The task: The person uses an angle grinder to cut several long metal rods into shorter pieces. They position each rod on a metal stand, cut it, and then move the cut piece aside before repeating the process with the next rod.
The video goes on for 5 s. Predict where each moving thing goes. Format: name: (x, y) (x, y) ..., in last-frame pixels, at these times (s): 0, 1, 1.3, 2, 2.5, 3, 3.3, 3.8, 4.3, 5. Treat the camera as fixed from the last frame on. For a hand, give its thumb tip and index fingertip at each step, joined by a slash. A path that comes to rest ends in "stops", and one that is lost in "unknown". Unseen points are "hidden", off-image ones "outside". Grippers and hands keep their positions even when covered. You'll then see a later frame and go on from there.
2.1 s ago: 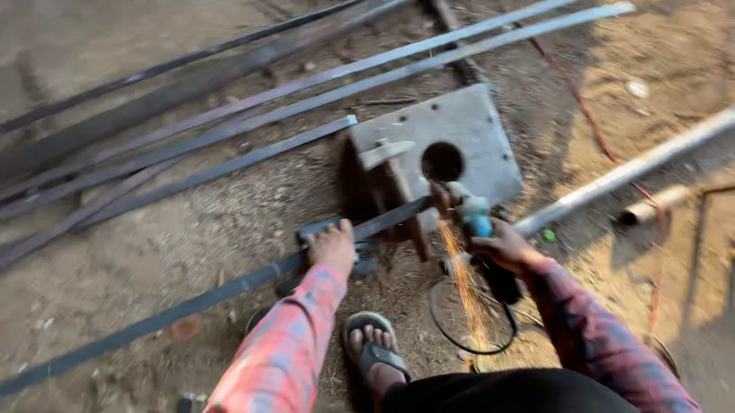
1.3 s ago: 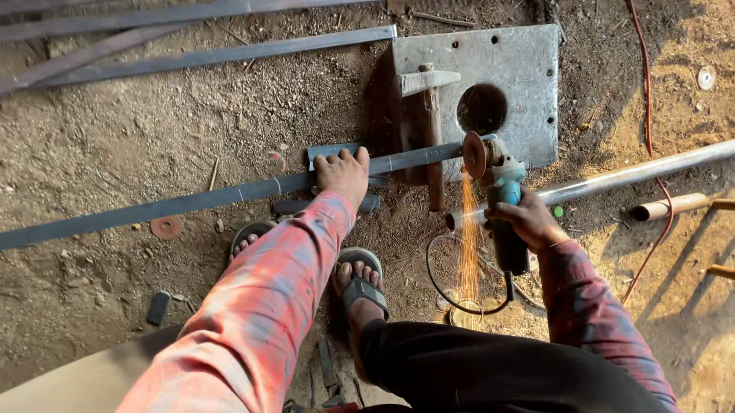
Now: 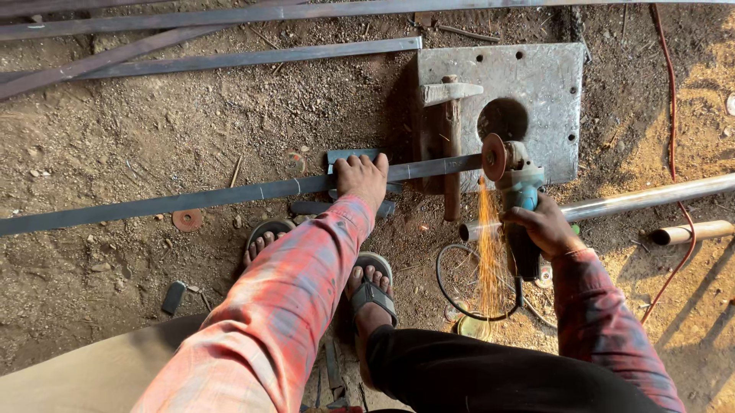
teal angle grinder: (520, 200) (520, 200) (519, 204) (520, 204) (521, 207) (519, 205) (518, 207) (518, 202) (517, 205) (558, 189)
right hand: (505, 214)/(508, 205) (508, 216)/(510, 207) (505, 218)/(508, 208) (507, 218)/(510, 204) (507, 224)/(510, 216) (509, 215)/(507, 210) (506, 218)/(507, 211) (512, 210)/(511, 201) (502, 221)/(505, 211) (538, 212)/(556, 182)

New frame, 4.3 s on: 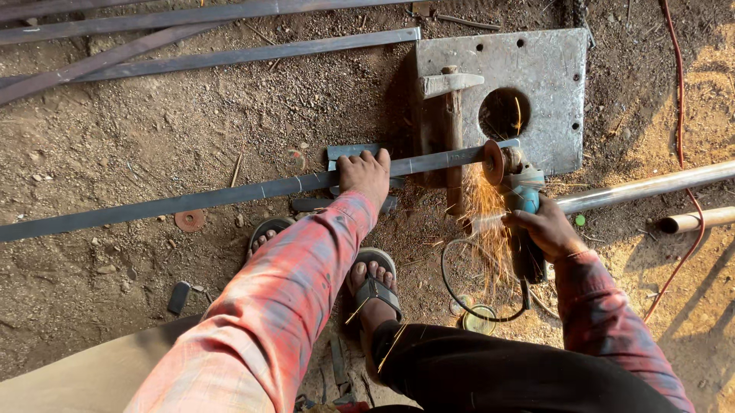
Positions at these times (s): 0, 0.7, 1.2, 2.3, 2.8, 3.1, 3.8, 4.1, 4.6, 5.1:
teal angle grinder: (523, 203) (565, 186) (552, 176) (551, 170) (549, 167) (548, 169) (547, 169) (549, 166) (549, 160) (541, 177)
right hand: (507, 219)/(510, 209) (544, 210)/(562, 179) (538, 196)/(552, 170) (540, 194)/(552, 165) (536, 193)/(544, 163) (537, 195)/(546, 164) (537, 195)/(552, 165) (541, 191)/(549, 157) (546, 186)/(548, 164) (534, 192)/(562, 174)

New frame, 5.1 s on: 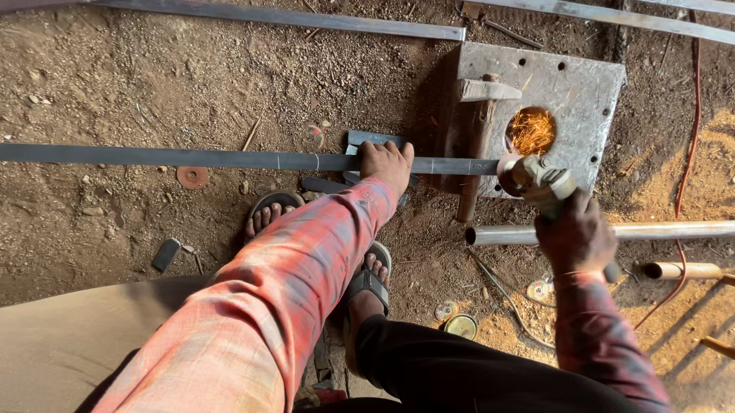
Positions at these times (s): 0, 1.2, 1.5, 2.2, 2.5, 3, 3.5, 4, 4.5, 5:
teal angle grinder: (556, 198) (571, 174) (562, 193) (561, 208) (552, 211) (564, 194) (561, 185) (548, 236) (564, 235) (555, 216)
left hand: (395, 163)/(395, 150) (396, 164)/(397, 153) (396, 164)/(397, 153) (399, 163)/(399, 153) (398, 164)/(399, 154) (398, 166)/(399, 154) (398, 164)/(399, 153) (406, 164)/(418, 147) (412, 176)/(404, 174) (416, 158)/(396, 167)
right hand: (546, 212)/(577, 199) (572, 160)/(560, 165) (550, 212)/(583, 194) (546, 227)/(561, 208) (534, 225)/(557, 211) (553, 218)/(557, 197) (562, 203)/(582, 195) (532, 244)/(554, 240) (543, 240)/(568, 227) (538, 229)/(550, 201)

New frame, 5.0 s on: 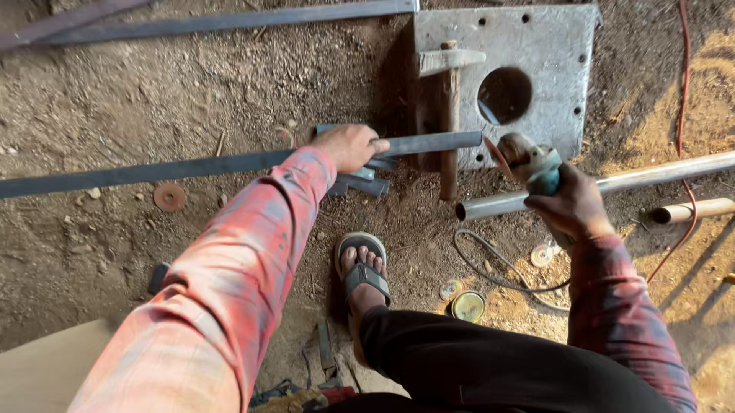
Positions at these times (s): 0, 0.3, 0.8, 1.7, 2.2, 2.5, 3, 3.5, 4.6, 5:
teal angle grinder: (542, 181) (542, 172) (542, 166) (540, 158) (539, 159) (538, 158) (543, 157) (539, 153) (526, 179) (540, 145)
right hand: (525, 198)/(536, 166) (528, 190)/(543, 165) (529, 184)/(545, 160) (527, 178)/(536, 151) (528, 180)/(538, 153) (527, 181)/(539, 152) (533, 184)/(542, 153) (528, 175)/(527, 138) (510, 194)/(523, 175) (536, 172)/(533, 154)

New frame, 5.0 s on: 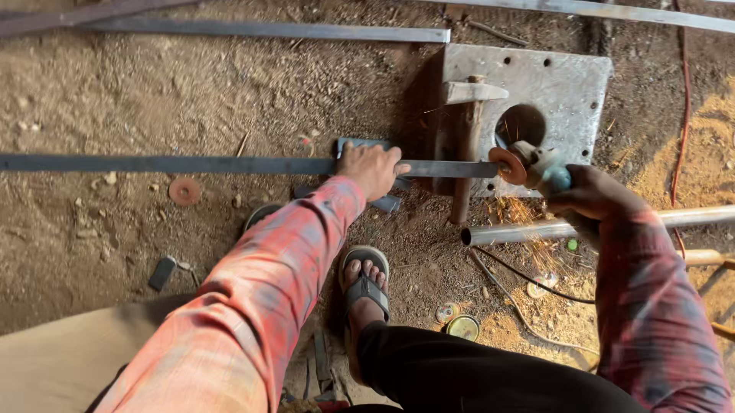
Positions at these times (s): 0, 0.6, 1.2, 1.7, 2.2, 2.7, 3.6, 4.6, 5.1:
teal angle grinder: (555, 181) (540, 204) (518, 228) (532, 213) (535, 205) (536, 215) (554, 172) (544, 213) (518, 243)
right hand: (551, 206)/(547, 188) (525, 226)/(550, 211) (509, 241)/(537, 229) (518, 226)/(550, 211) (526, 210)/(554, 201) (522, 216)/(555, 203) (552, 199)/(558, 176) (528, 234)/(541, 215) (509, 255)/(517, 235)

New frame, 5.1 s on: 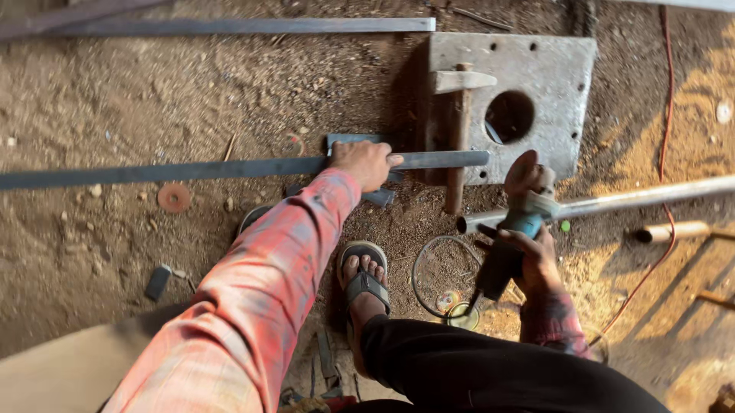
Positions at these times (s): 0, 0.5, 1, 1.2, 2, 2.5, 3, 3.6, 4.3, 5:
teal angle grinder: (519, 226) (495, 224) (491, 216) (489, 218) (521, 225) (515, 223) (516, 224) (512, 221) (537, 217) (536, 211)
long flat steel bar: (258, 168) (271, 167) (271, 163) (269, 163) (263, 168) (231, 168) (228, 161) (228, 160) (229, 156) (236, 155)
left hand: (400, 153)/(383, 160) (401, 154)/(381, 159) (404, 152)/(382, 156) (404, 152)/(380, 158) (413, 161)/(378, 171) (376, 180)/(367, 176) (379, 173)/(373, 176) (371, 177)/(371, 175) (374, 176)/(369, 168) (379, 177)/(372, 168)
right hand: (510, 238)/(518, 218) (475, 226)/(500, 216) (472, 226)/(497, 222) (468, 228)/(495, 220) (516, 230)/(513, 212) (498, 234)/(516, 217) (504, 234)/(504, 213) (502, 231)/(500, 219) (522, 229)/(517, 215) (517, 229)/(519, 222)

